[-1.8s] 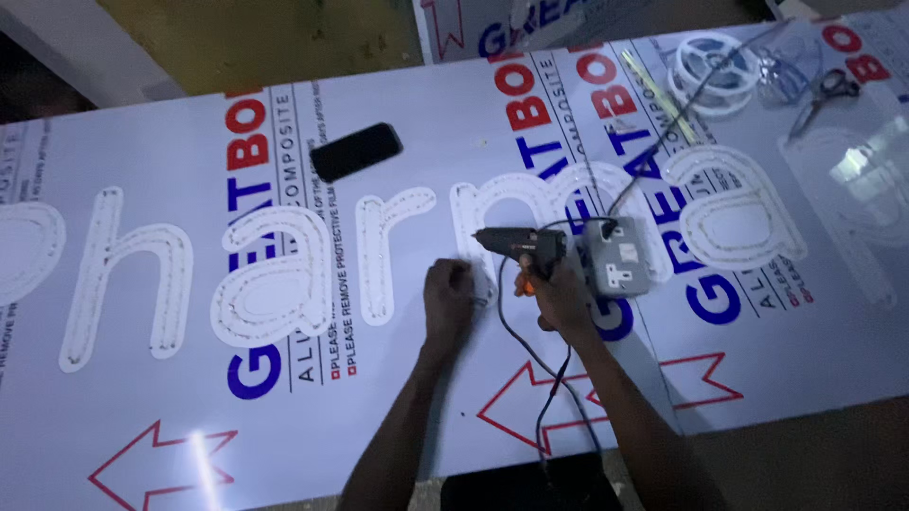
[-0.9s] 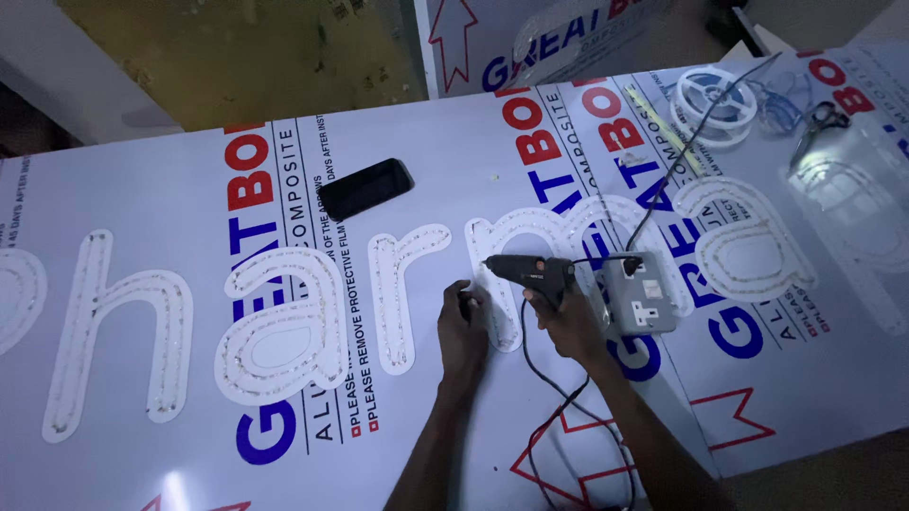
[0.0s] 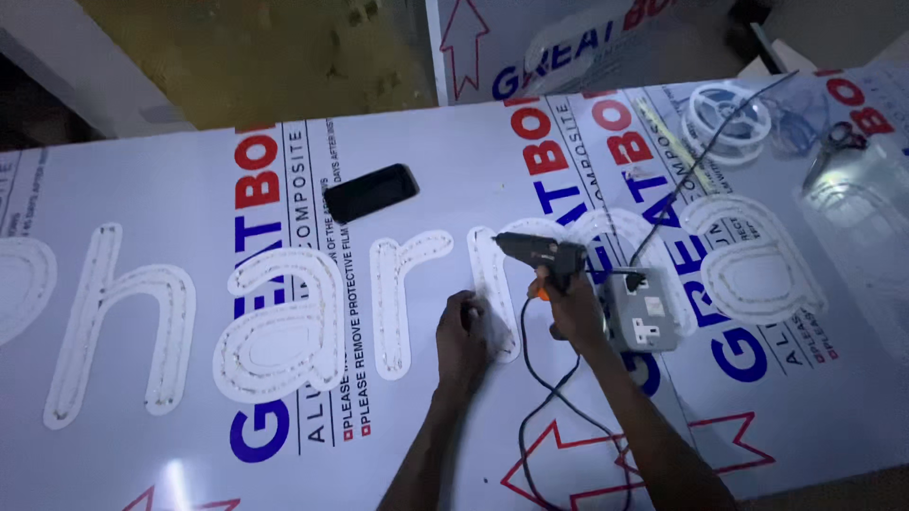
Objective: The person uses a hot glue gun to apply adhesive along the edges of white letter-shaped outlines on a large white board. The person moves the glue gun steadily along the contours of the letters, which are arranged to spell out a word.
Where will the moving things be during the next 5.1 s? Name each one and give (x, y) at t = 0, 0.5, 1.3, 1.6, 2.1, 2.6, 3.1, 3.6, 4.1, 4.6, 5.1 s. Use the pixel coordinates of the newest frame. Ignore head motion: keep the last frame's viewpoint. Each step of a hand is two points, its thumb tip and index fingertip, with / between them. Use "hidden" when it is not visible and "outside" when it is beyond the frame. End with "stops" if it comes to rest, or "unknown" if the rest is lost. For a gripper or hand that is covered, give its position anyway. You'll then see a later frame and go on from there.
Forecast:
black hot glue gun: (548, 255) (542, 248) (524, 246) (527, 245) (542, 251) (587, 242) (563, 297) (552, 278) (551, 277) (569, 343) (579, 373)
right hand: (532, 268)/(534, 279) (528, 255)/(537, 280) (515, 257)/(517, 276) (512, 256)/(522, 269) (535, 267)/(545, 280) (585, 256)/(580, 263) (545, 318)/(553, 330) (539, 299)/(551, 286) (541, 300)/(552, 287) (565, 371)/(565, 354) (566, 395)/(575, 385)

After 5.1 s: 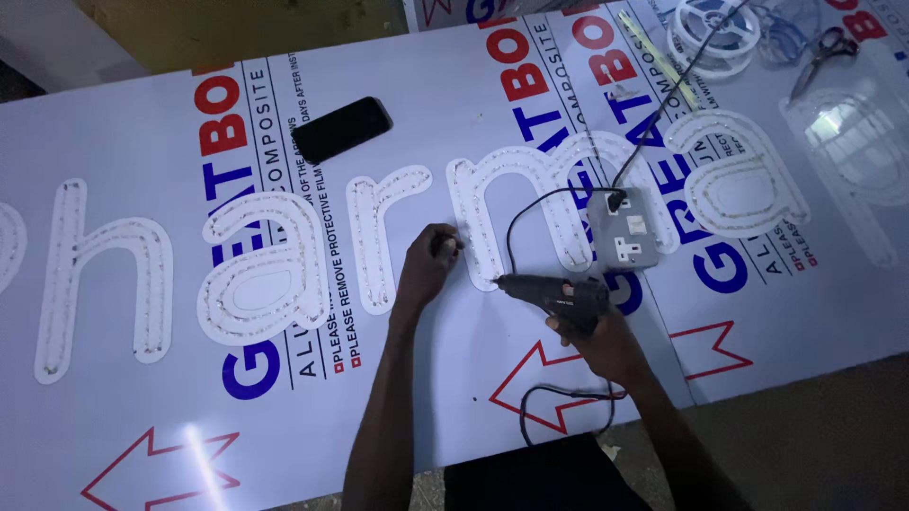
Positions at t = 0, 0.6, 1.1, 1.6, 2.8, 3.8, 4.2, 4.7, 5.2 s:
black hot glue gun: (561, 298) (556, 295) (557, 297) (557, 280) (549, 266) (598, 255) (643, 260) (757, 277) (867, 321)
grey power socket box: (625, 229) (625, 229) (625, 229) (625, 229) (625, 229) (625, 229) (625, 229) (641, 231) (654, 217)
left hand: (453, 244)/(458, 234) (452, 243)/(458, 234) (454, 246)/(457, 235) (452, 243)/(457, 233) (452, 243)/(457, 233) (451, 245)/(457, 236) (538, 312)/(543, 303) (638, 265)/(607, 230) (668, 256)/(659, 193)
right hand: (549, 321)/(558, 311) (548, 321)/(551, 321) (541, 316)/(553, 320) (547, 312)/(555, 308) (534, 296)/(547, 279) (576, 286)/(589, 268) (630, 297)/(637, 283) (726, 295)/(725, 296) (845, 338)/(810, 338)

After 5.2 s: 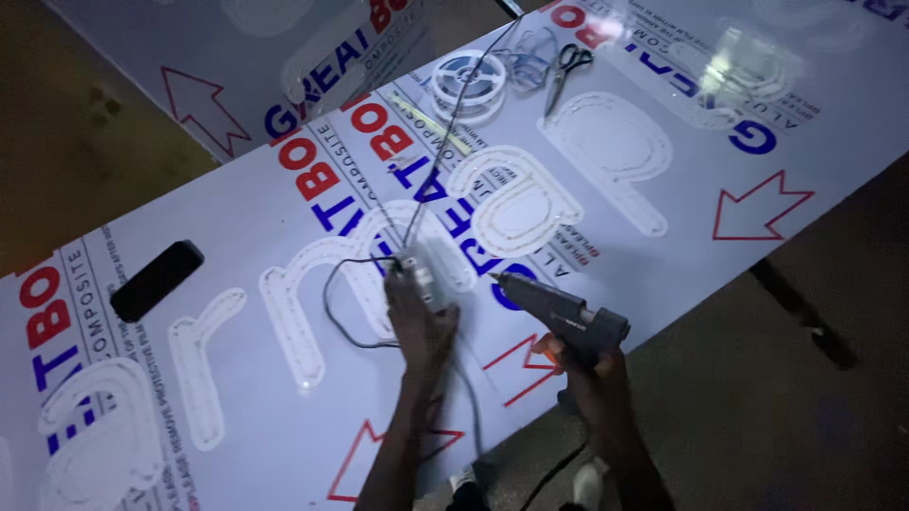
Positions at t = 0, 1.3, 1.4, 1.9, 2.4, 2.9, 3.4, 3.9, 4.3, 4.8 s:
black hot glue gun: (571, 319) (843, 62) (809, 51) (562, 175) (497, 182) (458, 183) (459, 188) (463, 191) (537, 158) (566, 144)
grey power socket box: (416, 282) (656, 203) (640, 193) (644, 202) stops
left hand: (450, 307)/(404, 264) (682, 240)/(677, 207) (673, 231)/(659, 198) (537, 246)/(527, 237) (417, 253)/(407, 240) (418, 236)/(401, 227) (405, 235)/(382, 226) (410, 243)/(392, 232) (405, 239)/(390, 232) (480, 210)/(477, 203)
right hand: (556, 342)/(544, 348) (790, 171)/(775, 159) (762, 167)/(752, 151) (570, 201)/(558, 183) (494, 208)/(503, 208) (452, 202)/(461, 204) (458, 205)/(458, 206) (466, 209)/(467, 207) (539, 170)/(535, 175) (569, 164)/(569, 166)

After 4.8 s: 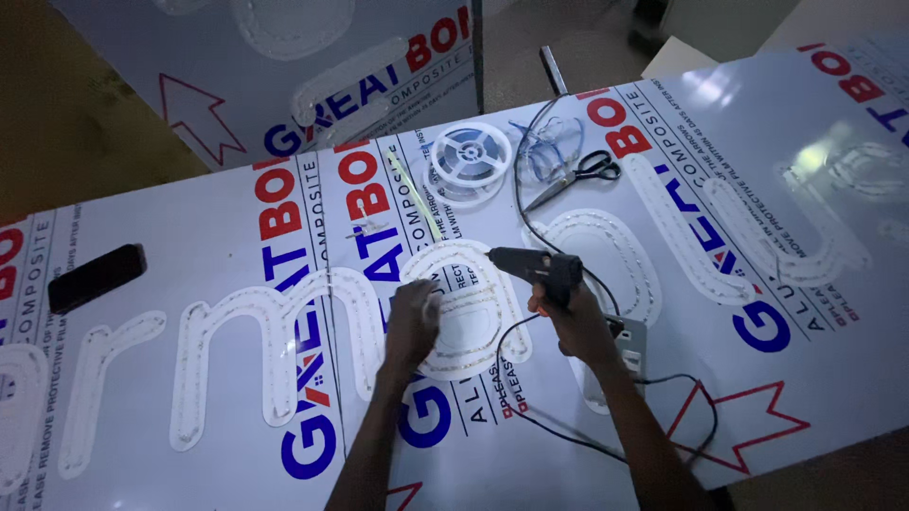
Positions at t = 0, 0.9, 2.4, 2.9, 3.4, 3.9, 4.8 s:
black hot glue gun: (541, 268) (541, 293) (543, 299) (531, 260) (528, 276) (528, 276) (531, 263)
left hand: (437, 298)/(440, 286) (478, 322)/(487, 294) (477, 310)/(482, 295) (444, 318)/(444, 305) stops
right hand: (535, 295)/(537, 294) (531, 312)/(551, 304) (537, 316)/(560, 305) (525, 281)/(521, 274) (520, 295)/(530, 276) (516, 292)/(533, 299) (522, 286)/(528, 274)

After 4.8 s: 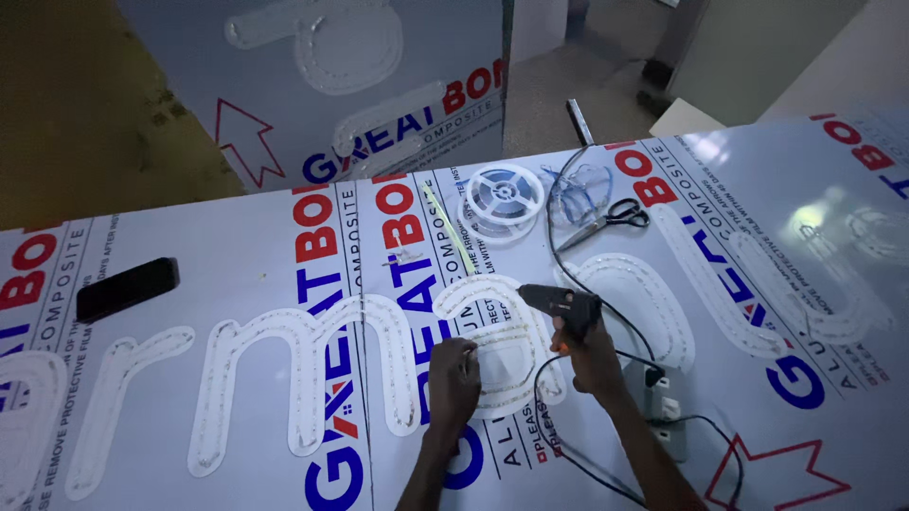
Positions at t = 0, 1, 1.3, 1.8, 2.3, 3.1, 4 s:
black hot glue gun: (565, 305) (561, 304) (563, 302) (568, 302) (566, 305) (567, 306) (536, 302)
right hand: (556, 329)/(560, 316) (552, 321)/(567, 300) (555, 319)/(569, 310) (557, 318)/(567, 308) (559, 320)/(562, 326) (559, 330)/(555, 331) (523, 323)/(536, 344)

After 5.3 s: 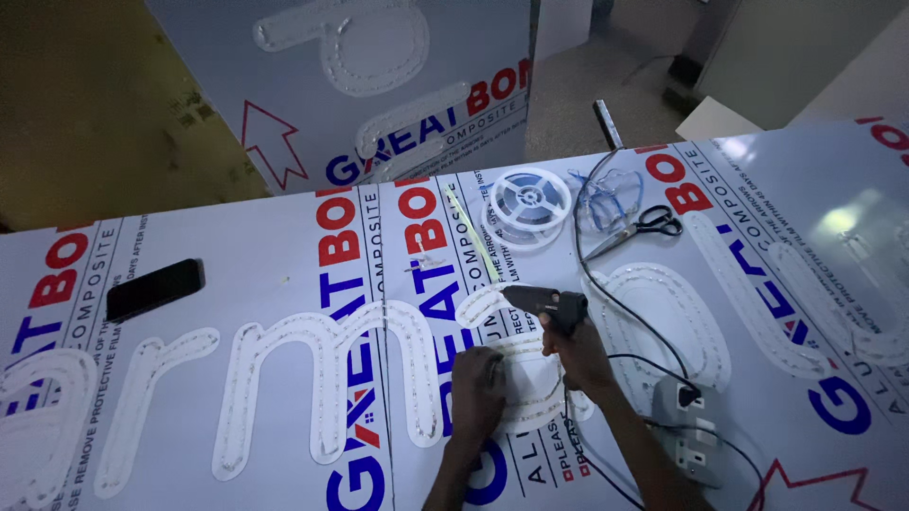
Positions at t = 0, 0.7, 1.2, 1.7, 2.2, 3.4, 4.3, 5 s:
black hot glue gun: (550, 304) (542, 301) (537, 306) (515, 314) (531, 315) (514, 324) (536, 318) (674, 311)
right hand: (543, 322)/(544, 323) (534, 312)/(535, 328) (526, 321)/(528, 317) (507, 330)/(513, 334) (522, 339)/(529, 354) (508, 340)/(519, 342) (527, 332)/(542, 346) (657, 342)/(652, 318)

